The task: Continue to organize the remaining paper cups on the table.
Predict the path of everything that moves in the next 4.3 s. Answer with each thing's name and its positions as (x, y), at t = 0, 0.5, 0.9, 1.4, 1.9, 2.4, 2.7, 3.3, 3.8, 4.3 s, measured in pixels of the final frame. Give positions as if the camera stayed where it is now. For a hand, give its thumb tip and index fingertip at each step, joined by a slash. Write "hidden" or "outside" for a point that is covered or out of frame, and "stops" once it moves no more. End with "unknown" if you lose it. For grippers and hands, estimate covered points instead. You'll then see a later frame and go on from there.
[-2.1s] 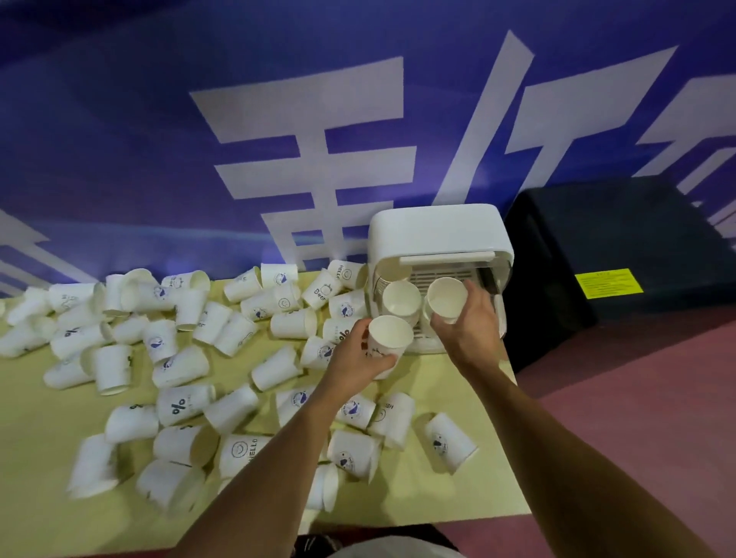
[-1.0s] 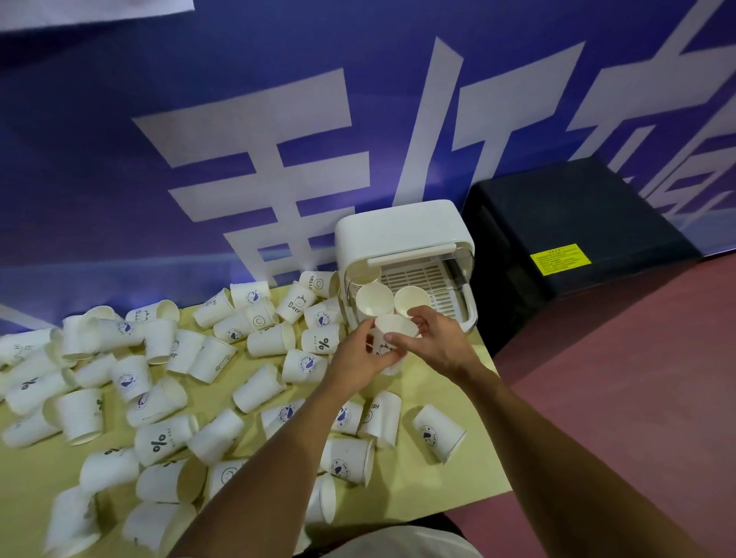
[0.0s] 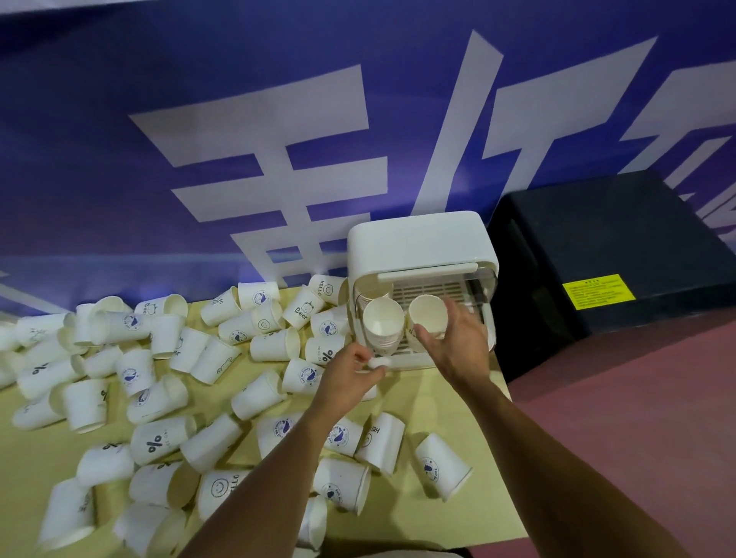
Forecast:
paper cup with blue logo: (6, 369) (6, 369) (6, 369) (6, 369) (6, 369) (6, 369) (6, 369) (6, 369) outside outside
left hand: (385, 369)/(372, 360) (384, 366)/(368, 357) (356, 380)/(340, 370) (182, 422)/(175, 409) outside outside outside outside outside outside
right hand: (416, 325)/(443, 304) (418, 334)/(436, 311) (388, 351)/(400, 319) (214, 406)/(236, 364) (38, 443)/(60, 398) outside outside outside outside outside

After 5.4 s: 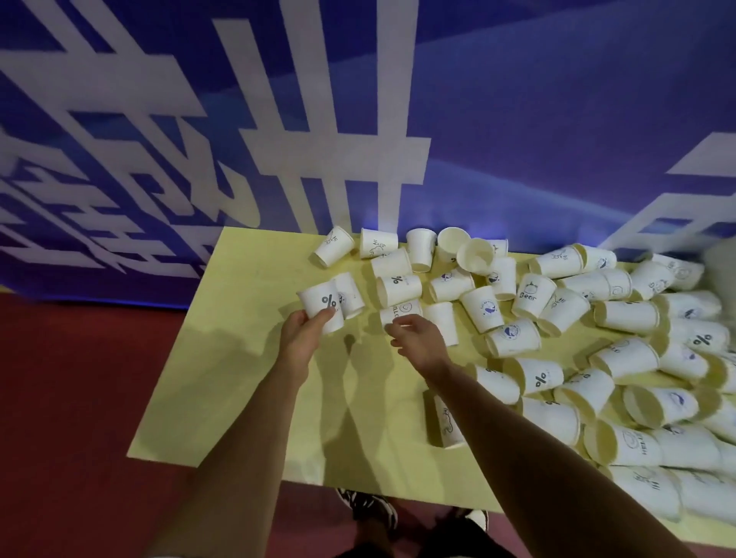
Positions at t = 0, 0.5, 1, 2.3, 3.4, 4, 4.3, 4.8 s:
paper cup with percent sign: (322, 306) (309, 302) (306, 304) (548, 346) outside outside outside outside
paper cup with blue logo: (347, 295) (339, 287) (341, 287) (621, 353) outside outside outside outside
left hand: (334, 308)/(327, 316) (316, 302)/(310, 307) (311, 303)/(306, 309) (581, 360)/(546, 344) outside outside outside outside
right hand: (384, 327)/(389, 327) (345, 298)/(359, 302) (339, 302)/(361, 293) (614, 356)/(608, 347) outside outside outside outside

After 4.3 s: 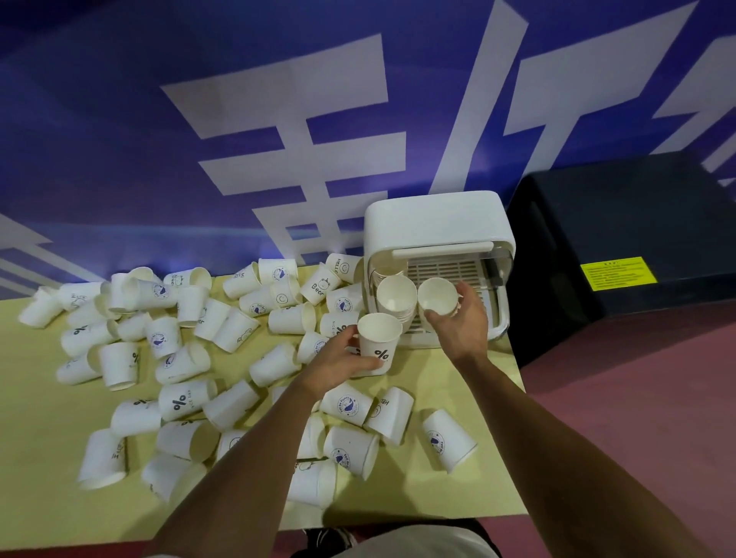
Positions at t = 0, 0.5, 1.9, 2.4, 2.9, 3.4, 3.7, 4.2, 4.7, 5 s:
paper cup with percent sign: (378, 341) (405, 344) (437, 300) stops
left hand: (384, 364)/(373, 332) (407, 361)/(397, 336) (390, 337)/(379, 327) (360, 351)/(349, 340) (181, 380)/(184, 367) (46, 409)/(50, 403) (16, 392)/(21, 386) (14, 354)/(20, 349) (27, 320)/(22, 318) (40, 313)/(27, 306)
right hand: (427, 312)/(454, 286) (401, 338)/(414, 328) (428, 317)/(454, 288) (385, 334)/(399, 303) (212, 378)/(233, 344) (81, 393)/(98, 357) (48, 378)/(70, 345) (42, 353)/(62, 326) (52, 315)/(70, 296) (60, 305)/(74, 284)

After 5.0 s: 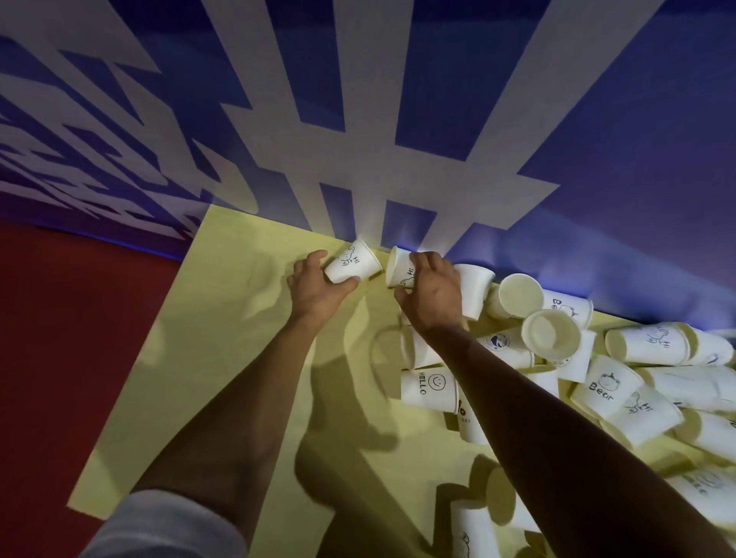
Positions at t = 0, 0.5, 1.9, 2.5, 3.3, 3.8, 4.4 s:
paper cup with Hi doodle: (353, 263) (354, 275) (539, 428) outside outside outside outside
paper cup with Hi doodle: (406, 268) (395, 271) (630, 445) outside outside outside outside
left hand: (356, 280)/(325, 255) (360, 295)/(342, 277) (550, 453)/(502, 402) outside outside outside outside
right hand: (400, 286)/(414, 257) (393, 288)/(406, 260) (611, 472)/(657, 433) outside outside outside outside

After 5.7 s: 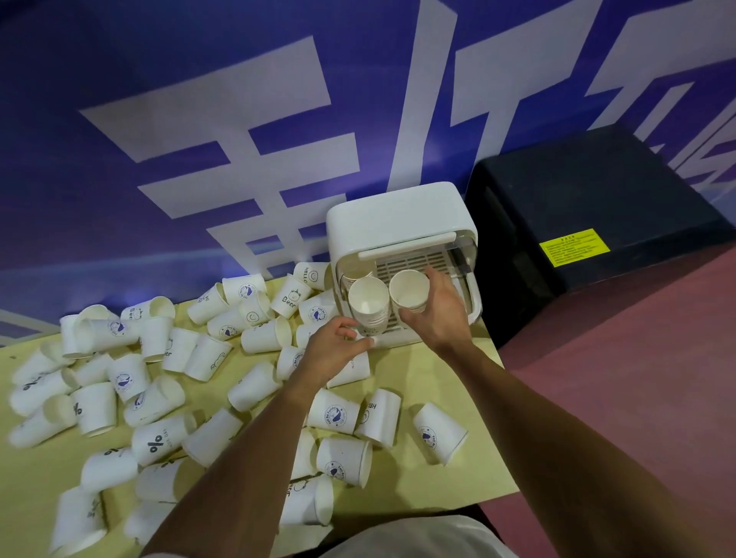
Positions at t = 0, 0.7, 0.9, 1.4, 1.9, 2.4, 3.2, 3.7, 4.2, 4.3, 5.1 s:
paper cup with Hi doodle: (409, 292) (408, 294) (407, 282) (396, 271) (397, 266) stops
paper cup with HELLO smiley: (41, 423) (41, 423) (41, 423) (41, 423) (41, 423) (41, 423) (41, 423) (41, 423) (44, 418) (46, 417) (23, 417)
white paper cup: (91, 335) (91, 335) (91, 335) (91, 335) (91, 335) (91, 335) (91, 335) (91, 335) (90, 336) (89, 339) (70, 359)
left hand: (375, 339)/(361, 325) (370, 333)/(357, 321) (363, 331)/(351, 321) (354, 325)/(340, 314) (353, 326)/(339, 314) (291, 369)/(279, 354) (63, 440)/(52, 434) (38, 439)/(23, 418) (46, 441)/(40, 400) (45, 442)/(42, 401) (32, 428)/(2, 409)
right hand: (399, 309)/(425, 271) (398, 311)/(422, 276) (394, 298)/(419, 265) (384, 281)/(412, 268) (394, 300)/(415, 268) (348, 338)/(365, 305) (115, 402)/(126, 365) (88, 386)/(104, 351) (95, 362)/(100, 317) (93, 359)/(97, 323) (70, 380)/(88, 346)

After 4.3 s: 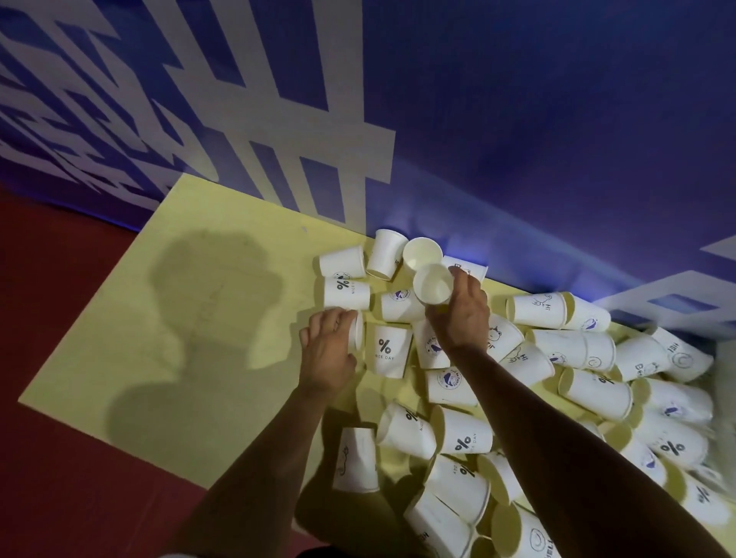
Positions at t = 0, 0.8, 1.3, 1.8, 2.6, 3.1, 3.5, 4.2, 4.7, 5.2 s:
paper cup with HELLO smiley: (347, 330) (367, 339) (491, 402) (688, 459) outside outside outside outside outside outside
white paper cup: (434, 285) (468, 328) (618, 420) outside outside outside outside outside hidden hidden
left hand: (344, 358)/(352, 312) (379, 362)/(353, 319) (518, 434)/(473, 380) (733, 512)/(675, 426) outside outside outside outside outside outside
right hand: (426, 307)/(448, 273) (454, 347)/(485, 321) (596, 434)/(632, 398) outside outside outside outside outside outside outside

